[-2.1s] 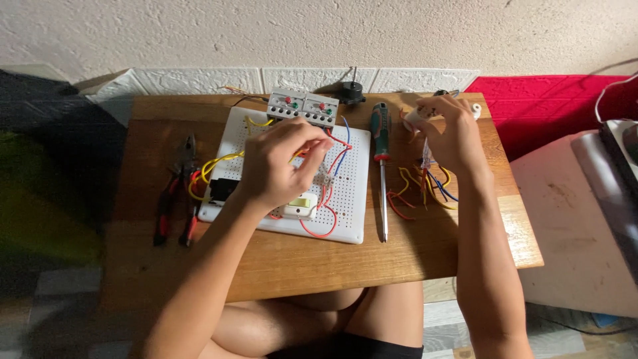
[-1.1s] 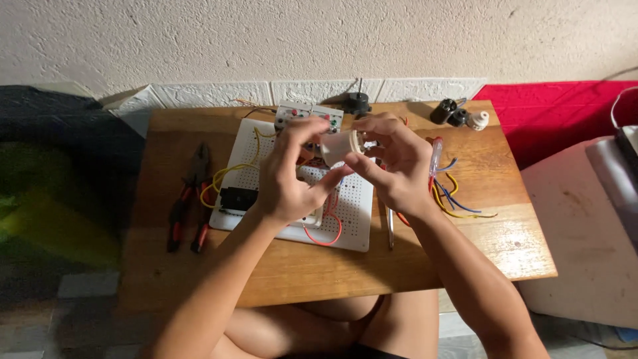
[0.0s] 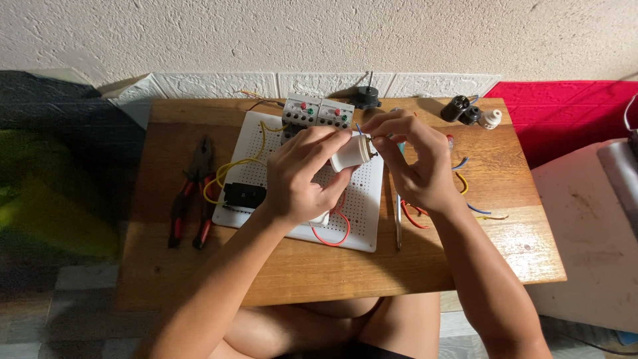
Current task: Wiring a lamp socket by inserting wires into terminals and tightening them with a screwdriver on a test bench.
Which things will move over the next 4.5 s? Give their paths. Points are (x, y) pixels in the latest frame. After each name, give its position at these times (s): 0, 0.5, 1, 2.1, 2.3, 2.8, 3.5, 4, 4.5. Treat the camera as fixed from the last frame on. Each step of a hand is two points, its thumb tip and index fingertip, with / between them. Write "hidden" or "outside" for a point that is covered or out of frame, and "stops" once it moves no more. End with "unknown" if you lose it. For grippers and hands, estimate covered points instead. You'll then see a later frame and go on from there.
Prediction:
white cylindrical lamp socket: (352, 152) (350, 151) (351, 150) (343, 141) (346, 145) (401, 115) (386, 133) (393, 135) (378, 147)
red lead wire: (335, 243) (335, 243) (335, 243) (335, 243) (335, 243) (335, 243) (357, 221) (342, 188) (338, 185)
left hand: (349, 163)/(352, 134) (348, 162)/(353, 135) (348, 159)/(353, 133) (345, 151)/(340, 120) (350, 156)/(340, 114) (289, 235)/(291, 235) (357, 218)/(363, 219) (348, 165)/(350, 164) (342, 164)/(348, 167)
right hand: (375, 136)/(371, 134) (377, 140)/(371, 136) (375, 136)/(368, 137) (377, 148)/(367, 119) (344, 163)/(355, 121) (397, 130)/(420, 84) (370, 150)/(390, 111) (388, 148)/(381, 120) (375, 162)/(369, 127)

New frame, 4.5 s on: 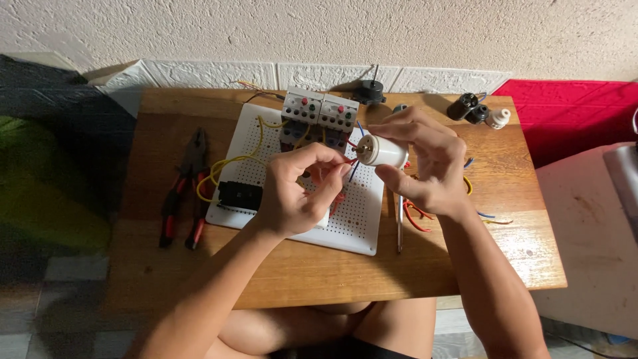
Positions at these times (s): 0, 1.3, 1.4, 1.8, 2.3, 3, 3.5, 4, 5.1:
white cylindrical lamp socket: (382, 152) (370, 154) (369, 154) (363, 152) (363, 152) (357, 164) (356, 171) (352, 170) (364, 204)
green-handled screwdriver: (402, 168) (402, 168) (402, 168) (402, 168) (402, 168) (402, 168) (402, 168) (402, 168) (434, 154)
red lead wire: (337, 189) (335, 186) (335, 185) (334, 194) (338, 185) (340, 194) (348, 186) (344, 183) (369, 212)
left hand: (342, 169)/(348, 172) (336, 164)/(339, 168) (334, 162)/(337, 168) (332, 159)/(335, 168) (346, 167)/(348, 157) (360, 185)/(358, 145) (365, 191)/(360, 152) (362, 189)/(364, 156) (383, 222)/(372, 197)
right hand: (378, 168)/(372, 129) (362, 176)/(367, 135) (364, 176)/(368, 137) (357, 170)/(364, 136) (354, 170)/(364, 141) (357, 179)/(364, 153) (359, 188)/(367, 159) (356, 185)/(367, 158) (449, 116)/(448, 69)

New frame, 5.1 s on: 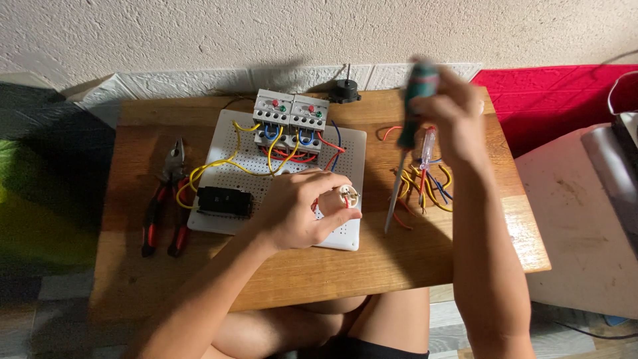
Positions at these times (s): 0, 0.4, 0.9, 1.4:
green-handled screwdriver: (406, 146) (504, 112) (472, 115) (472, 120)
left hand: (358, 215)/(347, 192) (360, 213)/(348, 189) (360, 210)/(336, 201) (359, 209)/(349, 185)
right hand: (417, 108)/(413, 62) (587, 77)/(561, 59) (550, 84)/(542, 64) (555, 77)/(603, 39)

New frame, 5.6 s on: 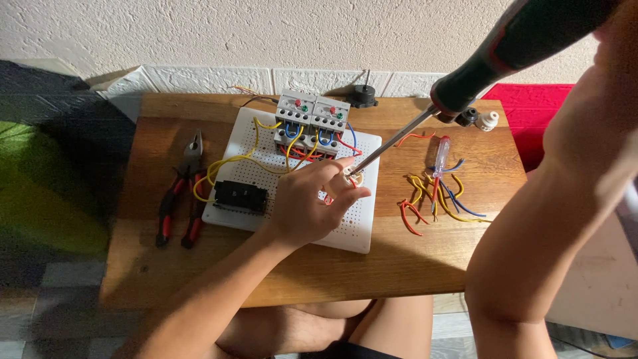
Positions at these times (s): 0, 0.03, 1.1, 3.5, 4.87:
right hand: (633, 10)/(608, 2) (633, 10)/(608, 2) (630, 12)/outside outside/(584, 4) (621, 6)/outside

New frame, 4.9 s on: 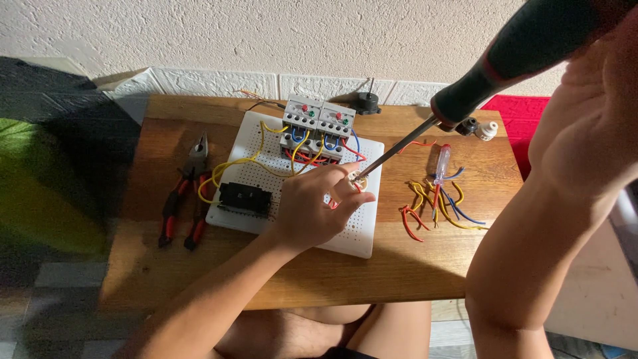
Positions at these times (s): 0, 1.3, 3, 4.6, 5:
left hand: (370, 194)/(346, 201) (369, 195)/(344, 200) (370, 195)/(345, 200) (372, 198)/(353, 180) (371, 194)/(351, 176)

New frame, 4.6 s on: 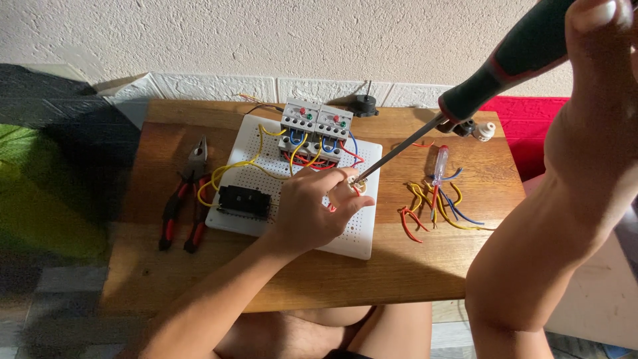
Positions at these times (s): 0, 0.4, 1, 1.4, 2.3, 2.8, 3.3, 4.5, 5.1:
white cylindrical lamp socket: (352, 188) (349, 186) (349, 186) (348, 186) (335, 171) (333, 171) (332, 172) stops
green-handled screwdriver: hidden (448, 106) (445, 105) (443, 104) (441, 157) (401, 180) (395, 186) (403, 189) (403, 189)
red lead wire: (345, 202) (343, 201) (343, 201) (342, 201) (338, 193) (335, 189) (335, 191) (344, 193) (346, 188)
left hand: (370, 200)/(352, 182) (369, 196)/(350, 178) (368, 194)/(351, 173) (369, 194)/(349, 177) (351, 175)/(338, 136) (327, 162)/(347, 155) (338, 170)/(351, 152) (360, 185)/(345, 162) (361, 183)/(345, 152)

